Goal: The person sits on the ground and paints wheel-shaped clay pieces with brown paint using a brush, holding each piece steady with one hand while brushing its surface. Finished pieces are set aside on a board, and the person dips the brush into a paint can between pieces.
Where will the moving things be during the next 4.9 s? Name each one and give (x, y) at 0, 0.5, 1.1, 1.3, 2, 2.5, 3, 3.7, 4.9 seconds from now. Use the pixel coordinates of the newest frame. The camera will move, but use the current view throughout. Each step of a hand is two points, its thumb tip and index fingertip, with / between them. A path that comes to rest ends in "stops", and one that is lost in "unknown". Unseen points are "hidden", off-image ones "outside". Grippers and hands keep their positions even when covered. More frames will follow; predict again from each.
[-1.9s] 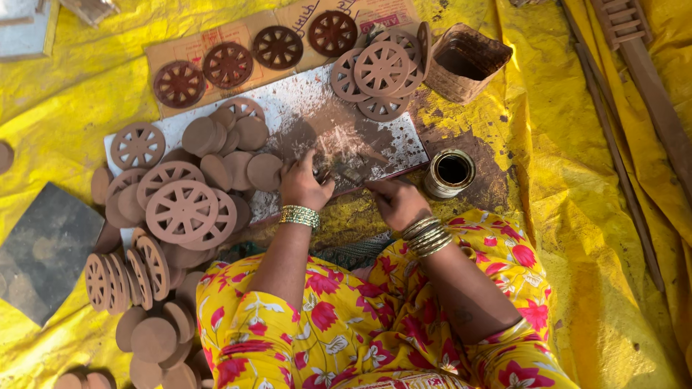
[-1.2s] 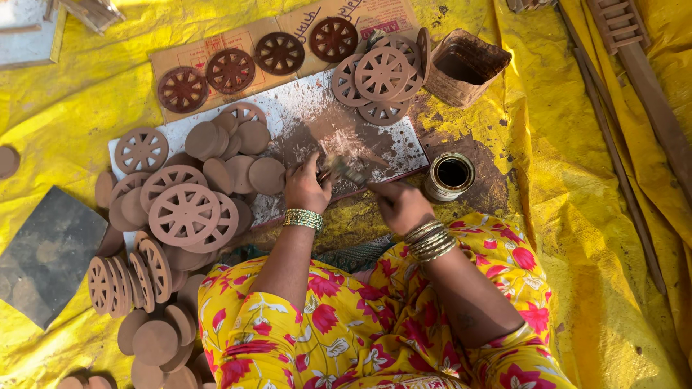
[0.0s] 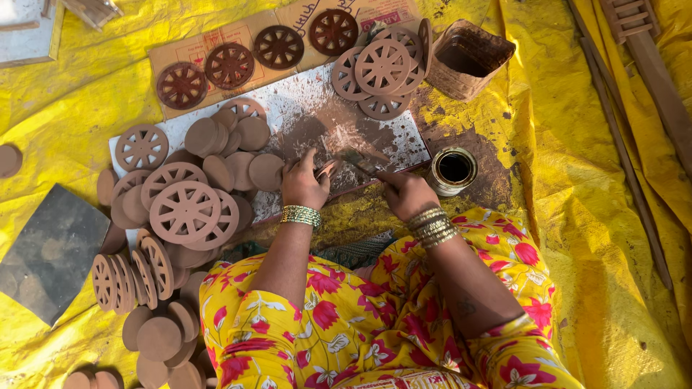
paintbrush: (369, 171) (355, 182) (372, 175) (373, 173) (371, 173) (374, 170) (367, 177) stops

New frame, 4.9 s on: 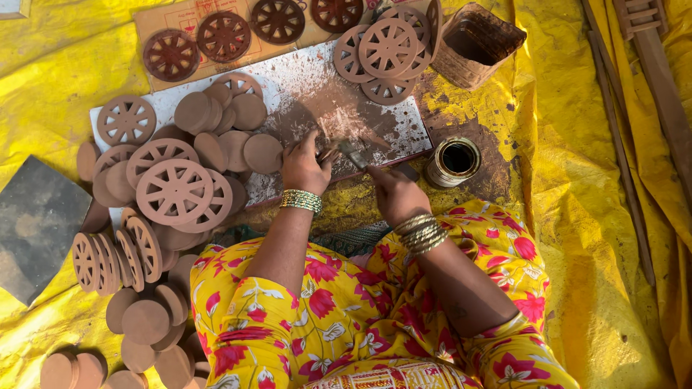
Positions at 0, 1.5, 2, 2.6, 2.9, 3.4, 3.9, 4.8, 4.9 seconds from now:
paintbrush: (362, 164) (475, 173) (470, 166) (487, 154) (484, 157) (486, 155) (480, 163) (374, 145) (372, 148)
brown spoked clay wheel: (325, 152) (338, 151) (340, 148) (351, 137) (349, 135) (350, 132) (342, 134) (337, 139) (335, 141)
left hand: (328, 159)/(316, 129) (331, 160)/(324, 132) (332, 157)/(327, 131) (343, 151)/(337, 126) (342, 150)/(334, 125) (338, 150)/(337, 136) (331, 144)/(329, 134) (335, 149)/(328, 142) (333, 150)/(327, 142)
right hand: (379, 180)/(371, 165) (495, 187)/(492, 179) (484, 170)/(487, 167) (502, 163)/(505, 158) (497, 175)/(500, 168) (498, 169)/(502, 164) (490, 186)/(493, 179) (384, 159)/(380, 147) (380, 164)/(380, 147)

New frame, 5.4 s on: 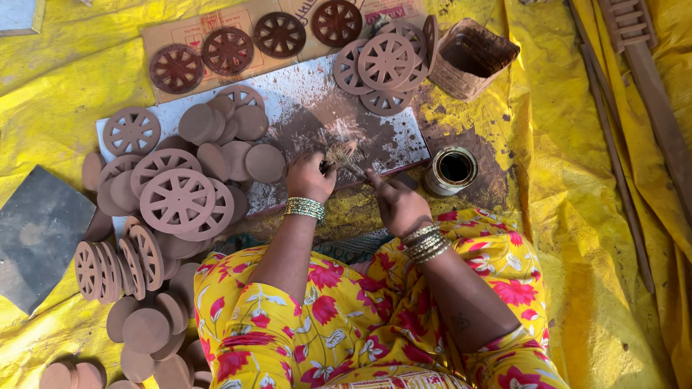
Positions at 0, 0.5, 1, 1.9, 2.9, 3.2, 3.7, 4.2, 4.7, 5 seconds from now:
paintbrush: (361, 174) (378, 161) (368, 167) (377, 167) (365, 170) (366, 169) (364, 168) (365, 170) (364, 170) (371, 168)
left hand: (332, 166)/(326, 162) (327, 168)/(322, 161) (323, 169)/(318, 161) (327, 168)/(322, 162) (322, 173)/(312, 163) (324, 170)/(317, 162) (326, 168)/(319, 163) (324, 168)/(317, 161) (321, 173)/(311, 164) (324, 169)/(316, 162)

